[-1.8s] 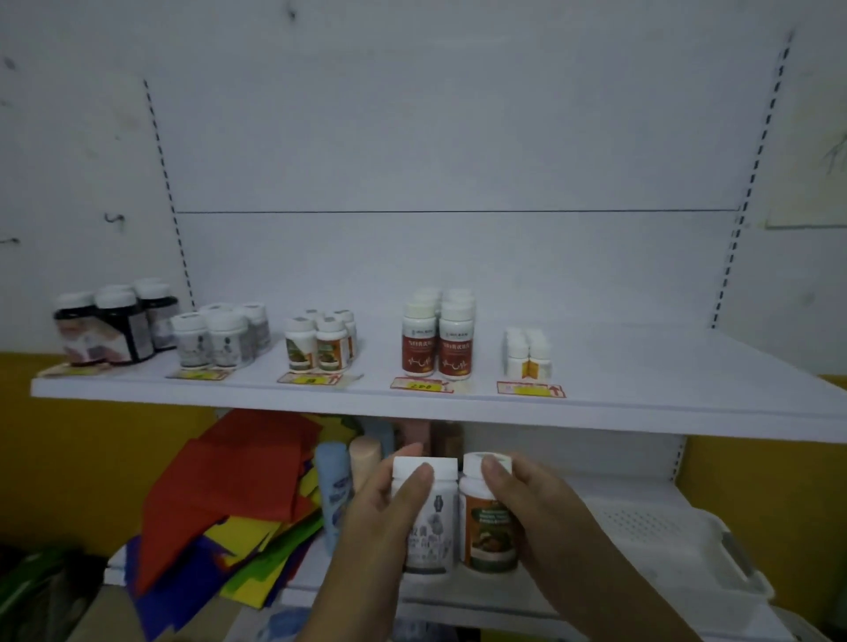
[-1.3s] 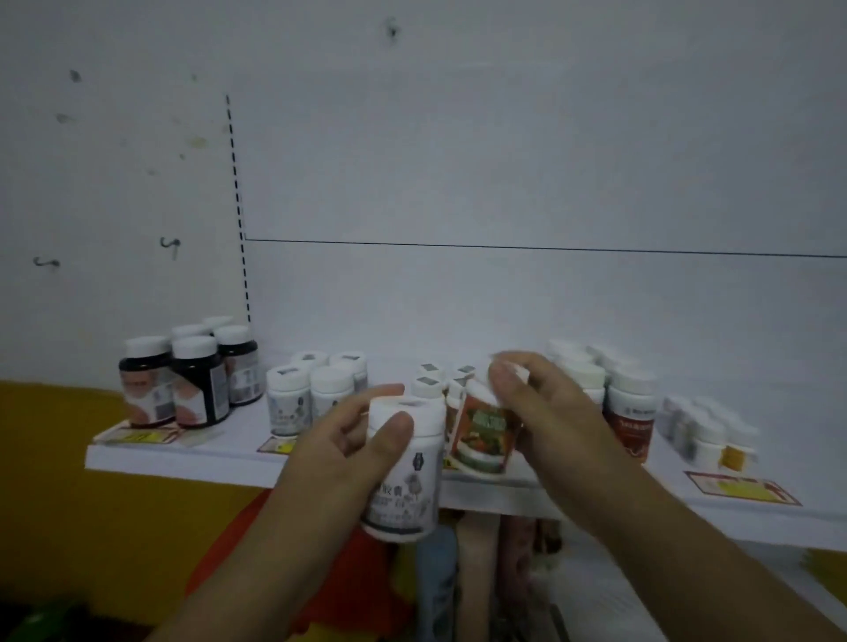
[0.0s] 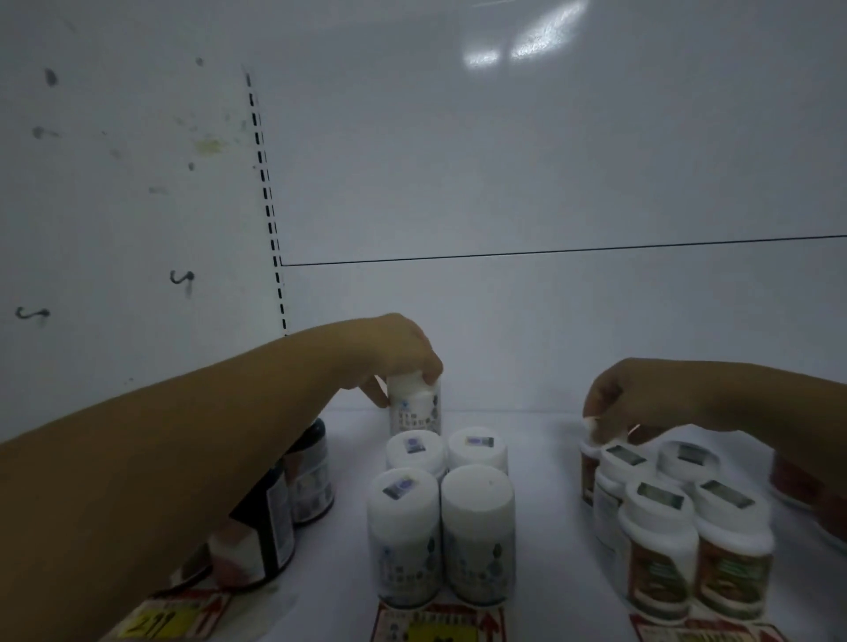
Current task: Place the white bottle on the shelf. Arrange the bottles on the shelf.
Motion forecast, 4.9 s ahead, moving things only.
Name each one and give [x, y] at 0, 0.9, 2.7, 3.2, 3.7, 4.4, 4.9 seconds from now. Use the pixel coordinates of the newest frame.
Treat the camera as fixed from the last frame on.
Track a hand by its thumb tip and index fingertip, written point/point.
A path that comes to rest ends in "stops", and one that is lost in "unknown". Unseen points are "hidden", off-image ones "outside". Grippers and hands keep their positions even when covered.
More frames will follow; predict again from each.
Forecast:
white bottle with pale label: [414, 404] [417, 425] stops
left hand: [434, 379]/[432, 363] [369, 343]/[351, 341] [185, 419]/[258, 421] [179, 414]/[238, 405] [320, 449]/[318, 391] [436, 536]/[420, 427] [383, 435]/[437, 450]
right hand: [591, 440]/[589, 427] [403, 372]/[411, 336] [218, 402]/[258, 396] [202, 370]/[248, 364] [383, 331]/[433, 303] [485, 440]/[461, 430] [489, 440]/[466, 429]

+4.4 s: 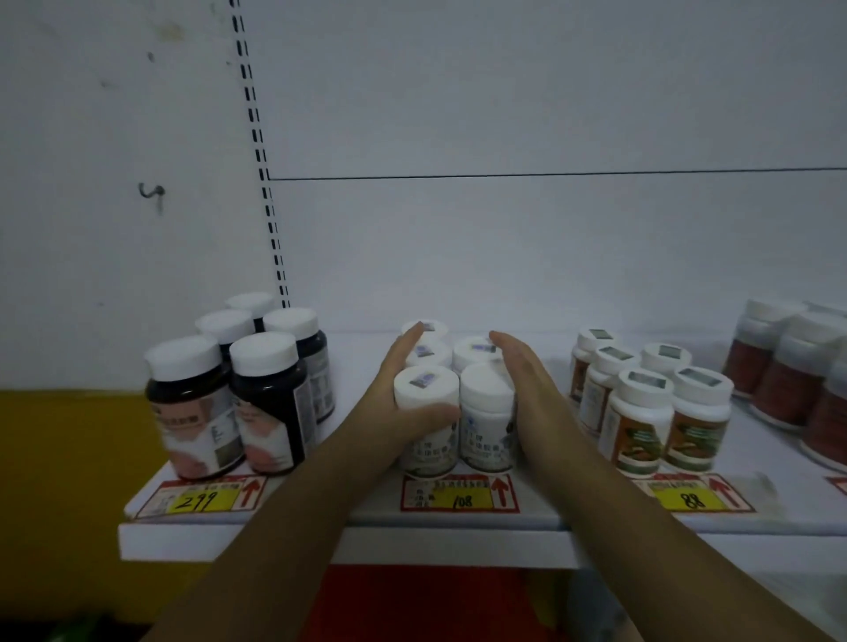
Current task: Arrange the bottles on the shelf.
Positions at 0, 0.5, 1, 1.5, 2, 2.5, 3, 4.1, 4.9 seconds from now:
left hand: [458, 415]/[440, 326] [400, 337]/[449, 351] [395, 308]/[368, 245] [657, 338]/[593, 317] [680, 408]/[626, 335] [674, 365]/[589, 313] outside/[826, 290] outside [797, 322]/outside
right hand: [499, 336]/[477, 329] [499, 340]/[471, 336] [664, 290]/[620, 247] [745, 340]/[665, 329] [689, 351]/[648, 355] [748, 346]/[683, 319] outside outside [811, 305]/[789, 302]

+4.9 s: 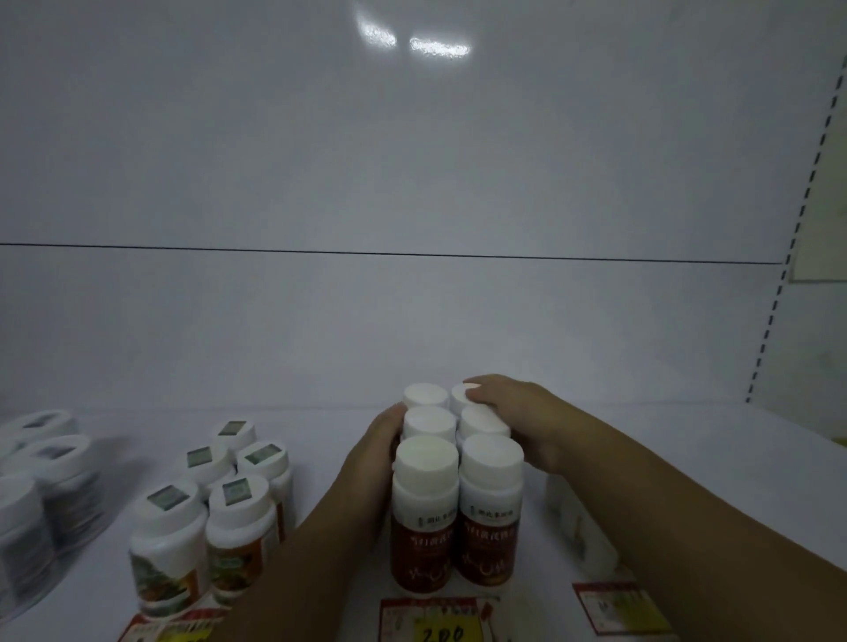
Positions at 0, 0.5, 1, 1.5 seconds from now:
left hand: [419, 414]/[455, 410] [361, 385]/[354, 354] [620, 458]/[570, 400] [597, 449]/[565, 441]
right hand: [466, 391]/[457, 387] [504, 343]/[518, 342] [667, 442]/[629, 430] [658, 453]/[584, 441]

